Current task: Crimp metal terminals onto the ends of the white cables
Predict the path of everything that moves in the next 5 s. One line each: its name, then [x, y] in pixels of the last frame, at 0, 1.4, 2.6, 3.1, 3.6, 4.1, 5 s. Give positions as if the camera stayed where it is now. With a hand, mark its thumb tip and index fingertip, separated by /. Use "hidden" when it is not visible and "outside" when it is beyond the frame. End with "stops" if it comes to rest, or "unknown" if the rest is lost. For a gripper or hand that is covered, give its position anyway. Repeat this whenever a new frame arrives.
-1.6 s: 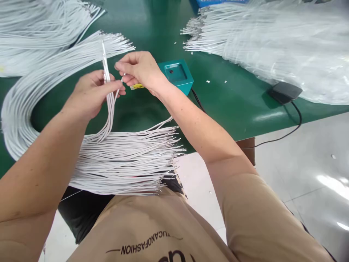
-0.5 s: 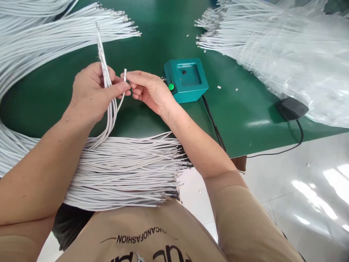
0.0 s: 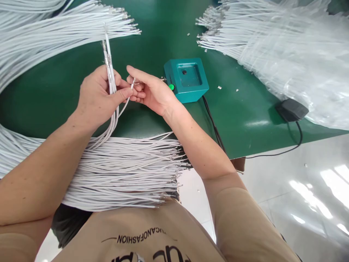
small bunch of white cables: [113, 89] [114, 86] [117, 88] [104, 81] [113, 83] [120, 85] [114, 86]
white cable: [130, 96] [121, 94] [124, 97] [110, 79] [135, 102] stops
white cable: hidden hidden hidden hidden hidden [126, 75] [129, 86]
left hand: [131, 94]/[120, 86] [132, 88]/[131, 75] [133, 93]/[131, 82] [124, 80]/[120, 65] [127, 81]/[131, 78] [132, 83]/[136, 84] [136, 88]/[126, 87]
right hand: [119, 57]/[134, 82] [151, 79]/[148, 82] [165, 69]/[166, 57] [115, 107]/[116, 113] [131, 90]/[132, 99] [121, 70]/[132, 77] [128, 60]/[132, 77]

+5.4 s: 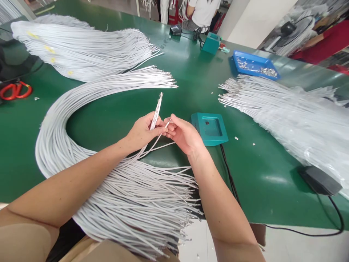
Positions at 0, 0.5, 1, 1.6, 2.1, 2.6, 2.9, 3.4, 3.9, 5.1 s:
white cable: [164, 129] [162, 128] [161, 131] [160, 132] [160, 131] [157, 128] [155, 157] [176, 155] [176, 155] hidden
white cable: hidden hidden hidden hidden hidden hidden hidden [168, 127] [165, 126] [165, 135]
left hand: [168, 129]/[160, 126] [166, 127]/[170, 112] [165, 129]/[166, 116] [163, 131]/[163, 119] [163, 130]/[164, 120] [162, 126]/[161, 120] [163, 120]/[165, 120] [169, 125]/[171, 124] [169, 128]/[160, 123] [168, 130]/[159, 127]
right hand: [170, 113]/[170, 126] [167, 117]/[166, 118] [175, 120]/[173, 118] [184, 124]/[177, 125] [191, 117]/[194, 109] [148, 145]/[148, 148] [150, 158]/[151, 164] [166, 115]/[171, 123] [175, 108]/[172, 120] [172, 113]/[169, 128]

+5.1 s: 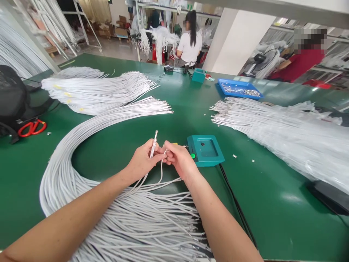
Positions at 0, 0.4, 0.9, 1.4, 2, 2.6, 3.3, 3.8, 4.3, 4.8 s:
small bunch of white cables: [152, 154] [150, 153] [150, 151] [150, 150] [152, 150] [153, 151] [148, 147] [153, 151] stops
white cable: [162, 159] [161, 157] [158, 156] [158, 156] [159, 155] [159, 156] [156, 154] [174, 177] hidden hidden
left hand: [165, 154]/[156, 152] [164, 153]/[156, 151] [163, 150]/[163, 138] [164, 152]/[164, 142] [164, 151]/[163, 142] [163, 151]/[163, 143] [161, 149]/[159, 145] [164, 153]/[166, 146] [165, 152]/[157, 148] [165, 152]/[157, 148]
right hand: [167, 139]/[165, 153] [166, 140]/[167, 151] [163, 143]/[161, 146] [165, 145]/[162, 152] [177, 148]/[173, 146] [181, 141]/[182, 134] [148, 175]/[151, 178] [164, 147]/[164, 151] [162, 144]/[163, 147] [161, 143]/[162, 146]

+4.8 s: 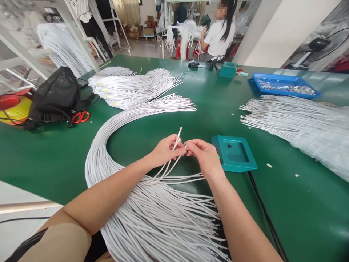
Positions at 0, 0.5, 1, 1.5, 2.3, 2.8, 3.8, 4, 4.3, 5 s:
small bunch of white cables: [174, 148] [172, 149] [171, 149] [172, 148] [173, 148] [172, 148] [171, 147] [169, 145] [168, 145] [181, 152]
white cable: [183, 152] [184, 152] [185, 152] [182, 151] [182, 153] [180, 153] [178, 153] [177, 151] [179, 153] [195, 177]
left hand: [187, 151]/[179, 146] [187, 152]/[175, 147] [186, 151]/[175, 148] [185, 149]/[188, 137] [186, 152]/[187, 141] [184, 151]/[184, 141] [182, 150]/[182, 141] [181, 149]/[181, 138] [181, 148]/[180, 143] [188, 156]/[187, 153]
right hand: [185, 141]/[185, 145] [189, 142]/[194, 152] [192, 139]/[193, 153] [187, 141]/[185, 141] [186, 145]/[185, 151] [199, 148]/[195, 145] [209, 142]/[212, 132] [202, 141]/[203, 134] [169, 167]/[170, 172] [187, 139]/[188, 142]

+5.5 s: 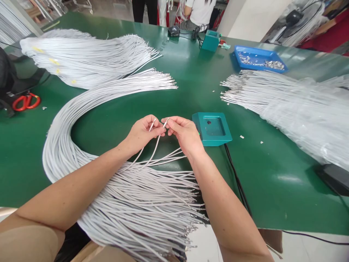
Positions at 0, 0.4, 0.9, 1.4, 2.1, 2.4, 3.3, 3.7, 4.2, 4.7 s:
small bunch of white cables: [151, 130] [152, 132] [150, 129] [149, 140] [152, 129] [155, 130] [149, 129] [155, 136] stops
white cable: [163, 127] [165, 133] [162, 128] [161, 132] [161, 133] [161, 135] [165, 136] [174, 155] hidden hidden
left hand: [167, 129]/[155, 128] [167, 132]/[156, 131] [166, 128]/[161, 122] [166, 128]/[168, 121] [164, 130]/[164, 120] [165, 132]/[164, 123] [163, 130]/[164, 123] [163, 141]/[166, 123] [163, 137]/[163, 121] [164, 132]/[163, 116]
right hand: [166, 119]/[164, 123] [170, 112]/[167, 124] [169, 114]/[165, 119] [168, 123]/[167, 127] [183, 124]/[178, 124] [182, 124]/[177, 124] [152, 155]/[153, 160] [158, 127]/[160, 132] [156, 126]/[159, 128] [162, 123]/[162, 127]

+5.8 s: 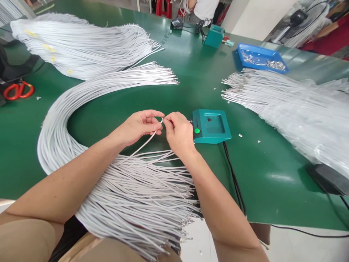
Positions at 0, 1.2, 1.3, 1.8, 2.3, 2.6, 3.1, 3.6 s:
small bunch of white cables: [156, 131] [155, 129] [155, 129] [151, 126] [134, 162] [155, 203] [168, 160] [167, 146]
left hand: [162, 127]/[164, 117] [165, 126]/[165, 117] [165, 126]/[164, 117] [161, 123]/[159, 108] [147, 158]/[145, 152] [144, 231]/[153, 204] [172, 159]/[174, 156] [166, 149]/[165, 148]
right hand: [166, 119]/[163, 125] [180, 120]/[177, 119] [180, 118]/[180, 116] [189, 113]/[192, 105] [225, 160]/[216, 153] [221, 177]/[213, 174] [219, 181]/[211, 176] [218, 180]/[210, 178]

